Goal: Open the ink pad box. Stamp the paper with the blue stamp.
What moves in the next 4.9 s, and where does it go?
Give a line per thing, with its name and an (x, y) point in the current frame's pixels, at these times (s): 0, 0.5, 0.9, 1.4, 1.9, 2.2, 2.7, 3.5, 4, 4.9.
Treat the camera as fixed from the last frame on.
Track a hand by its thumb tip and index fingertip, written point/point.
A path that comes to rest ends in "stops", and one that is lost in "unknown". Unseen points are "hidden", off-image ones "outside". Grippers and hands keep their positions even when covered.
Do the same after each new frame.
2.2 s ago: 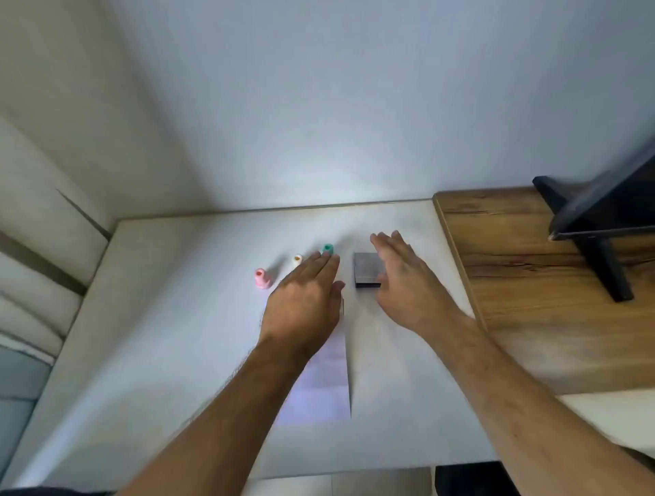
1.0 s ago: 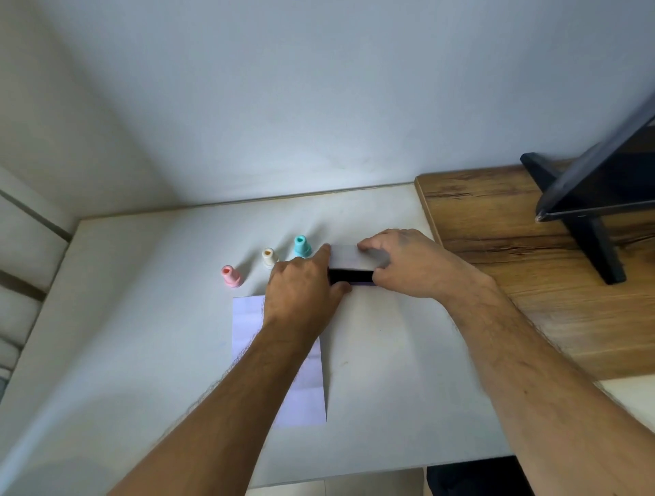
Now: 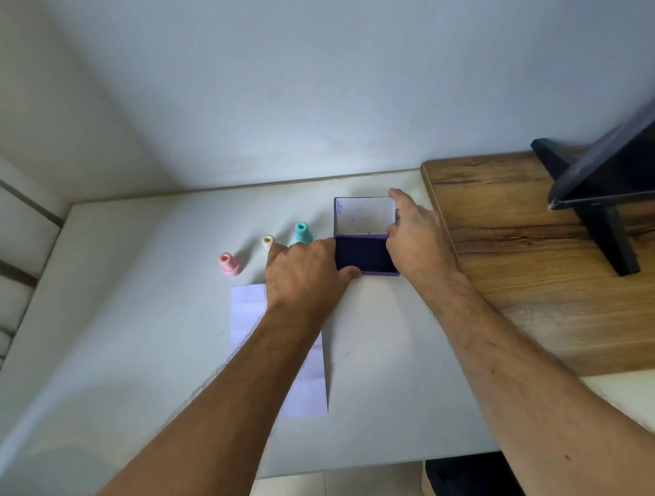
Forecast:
blue stamp: (302, 232) (302, 232) (302, 232) (302, 232) (271, 245) (232, 289) (223, 318) (235, 295) (246, 288) (237, 290)
blue stamp cap: hidden hidden hidden hidden hidden (213, 297) (203, 326) (215, 297) (190, 298) (205, 310)
left hand: (359, 259)/(331, 259) (362, 261)/(330, 261) (332, 246)/(322, 236) (277, 257)/(278, 245) (252, 279)/(234, 238) (234, 308)/(224, 268) (224, 336)/(217, 303) (228, 310)/(222, 277) (209, 303)/(198, 287) (215, 318)/(209, 282)
right hand: (402, 224)/(395, 183) (396, 222)/(401, 189) (364, 213)/(362, 187) (324, 249)/(291, 218) (275, 241)/(277, 226) (239, 279)/(237, 277) (231, 307)/(222, 315) (242, 289)/(236, 295) (251, 288)/(247, 288) (239, 312)/(235, 285)

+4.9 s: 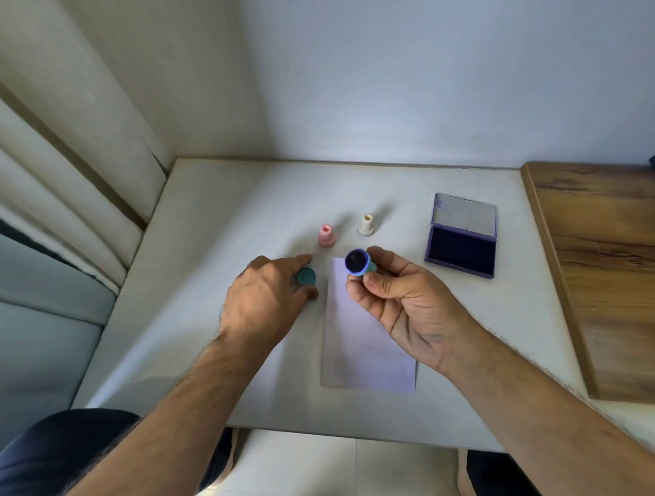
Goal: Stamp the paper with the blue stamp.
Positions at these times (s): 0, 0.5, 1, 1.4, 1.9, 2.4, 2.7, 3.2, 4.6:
blue stamp: (359, 262) (366, 257) (456, 238) (450, 246) (447, 252) (447, 249) (448, 247) (401, 224) (359, 277)
left hand: (312, 285)/(308, 251) (333, 281)/(344, 255) (356, 301)/(361, 266) (347, 298)/(351, 263) (347, 298)/(348, 260) (350, 298)/(348, 259) (358, 303)/(356, 262) (375, 304)/(362, 255) (364, 298)/(341, 293)
right hand: (359, 283)/(360, 257) (367, 272)/(363, 249) (457, 236)/(454, 223) (459, 240)/(452, 226) (449, 241)/(452, 229) (449, 241)/(452, 231) (450, 243)/(451, 230) (412, 223)/(408, 220) (359, 272)/(362, 258)

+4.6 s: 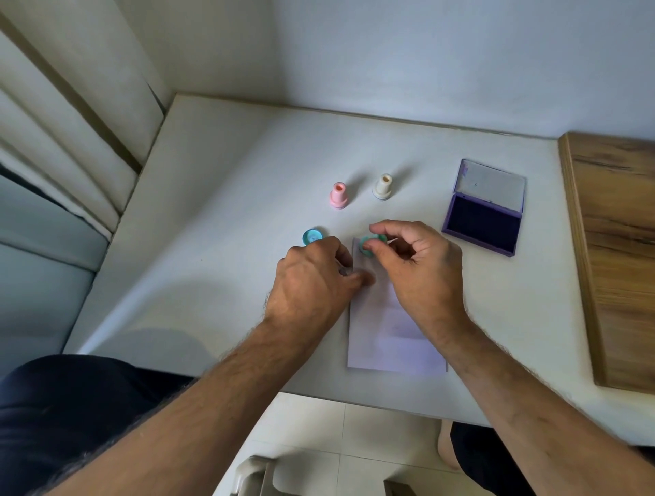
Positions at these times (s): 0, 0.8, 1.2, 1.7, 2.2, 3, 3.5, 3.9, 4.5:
blue stamp: (372, 243) (361, 246) (359, 247) (364, 245) (404, 200) (402, 193) (393, 199) (369, 214) (368, 208)
blue stamp cap: (313, 236) (313, 236) (313, 236) (313, 236) (314, 235) (317, 233) (325, 205) (346, 199) (356, 206)
left hand: (373, 266)/(348, 259) (368, 261)/(350, 266) (372, 265)/(351, 266) (371, 268)/(347, 268) (359, 241)/(332, 233) (334, 234)/(323, 220) (343, 211)/(333, 202) (336, 197)/(338, 199) (342, 200)/(358, 200)
right hand: (371, 238)/(376, 223) (365, 240)/(360, 228) (364, 243)/(359, 229) (365, 246)/(366, 226) (415, 197)/(413, 187) (408, 203)/(404, 185) (396, 212)/(395, 192) (377, 225)/(372, 201) (372, 220)/(373, 192)

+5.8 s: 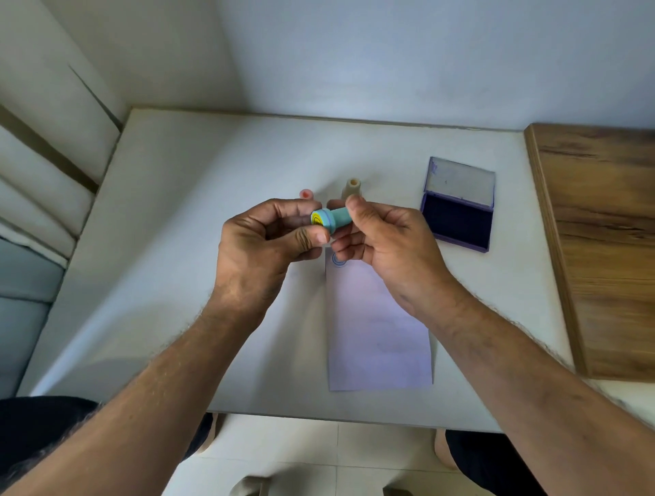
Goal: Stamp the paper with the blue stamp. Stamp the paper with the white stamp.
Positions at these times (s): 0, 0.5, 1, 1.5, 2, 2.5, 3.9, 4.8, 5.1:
blue stamp: (337, 218) (336, 218) (390, 207) stops
white stamp: (352, 187) (352, 187) (352, 187) (352, 187) (352, 187) (345, 207) (347, 239) (364, 219) (368, 216)
white stamp cap: hidden hidden hidden hidden hidden (329, 211) (337, 238) (309, 219) (300, 250)
left hand: (323, 235)/(320, 214) (329, 236)/(323, 211) (315, 231)/(315, 207) (305, 226)/(312, 213) (310, 229)/(318, 216) (327, 238)/(319, 195) (340, 251)/(341, 221) (321, 237)/(315, 212) (312, 252)/(303, 239)
right hand: (351, 201)/(329, 212) (346, 214)/(342, 206) (389, 203)/(396, 187) (388, 205)/(392, 187) (367, 199)/(358, 171) (345, 208)/(350, 187) (357, 237)/(348, 240) (367, 231)/(366, 210) (371, 225)/(370, 208)

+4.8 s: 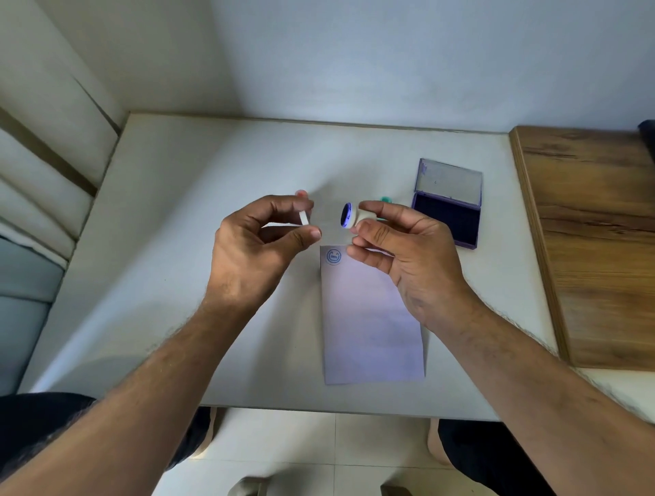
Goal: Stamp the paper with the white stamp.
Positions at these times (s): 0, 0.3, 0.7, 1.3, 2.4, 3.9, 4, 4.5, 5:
white stamp: (356, 216) (360, 213) (356, 218) (354, 223) (448, 198) (448, 217) (447, 217) (438, 200) (384, 224)
white stamp cap: (304, 217) (296, 247) (287, 243) stops
left hand: (316, 234)/(309, 210) (308, 249)/(298, 236) (294, 241)/(288, 229) (283, 257)/(306, 216) (361, 283)/(352, 230) (366, 292)/(344, 236) (366, 292)/(344, 236) (361, 284)/(342, 233) (351, 280)/(331, 245)
right hand: (360, 227)/(359, 208) (363, 221)/(362, 206) (359, 228)/(358, 211) (349, 241)/(353, 214) (450, 194)/(454, 174) (454, 207)/(453, 197) (453, 207)/(452, 197) (442, 193)/(442, 182) (395, 218)/(388, 210)

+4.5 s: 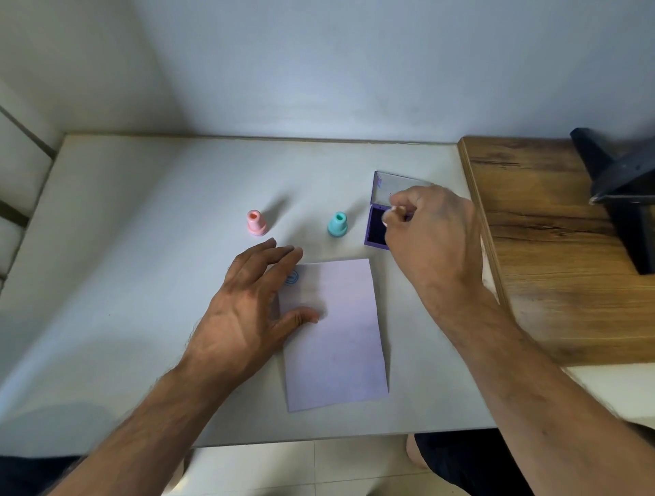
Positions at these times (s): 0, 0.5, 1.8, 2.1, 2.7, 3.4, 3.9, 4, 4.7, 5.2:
white stamp: (390, 215) (337, 242) (302, 258) (300, 261) (302, 260) (304, 258) (305, 248) (306, 247) (309, 232) (318, 222)
left hand: (318, 306)/(298, 252) (308, 300)/(288, 264) (305, 294)/(269, 252) (305, 294)/(269, 251) (299, 286)/(269, 249) (295, 290)/(269, 248) (296, 289)/(266, 242) (297, 288)/(265, 241) (277, 269)/(263, 237) (244, 270)/(247, 264)
right hand: (394, 207)/(394, 196) (348, 235)/(341, 228) (293, 259)/(297, 236) (293, 261)/(295, 238) (293, 260)/(294, 240) (292, 259)/(297, 238) (292, 260)/(295, 245) (292, 261)/(296, 244) (317, 221)/(320, 210) (331, 216)/(323, 203)

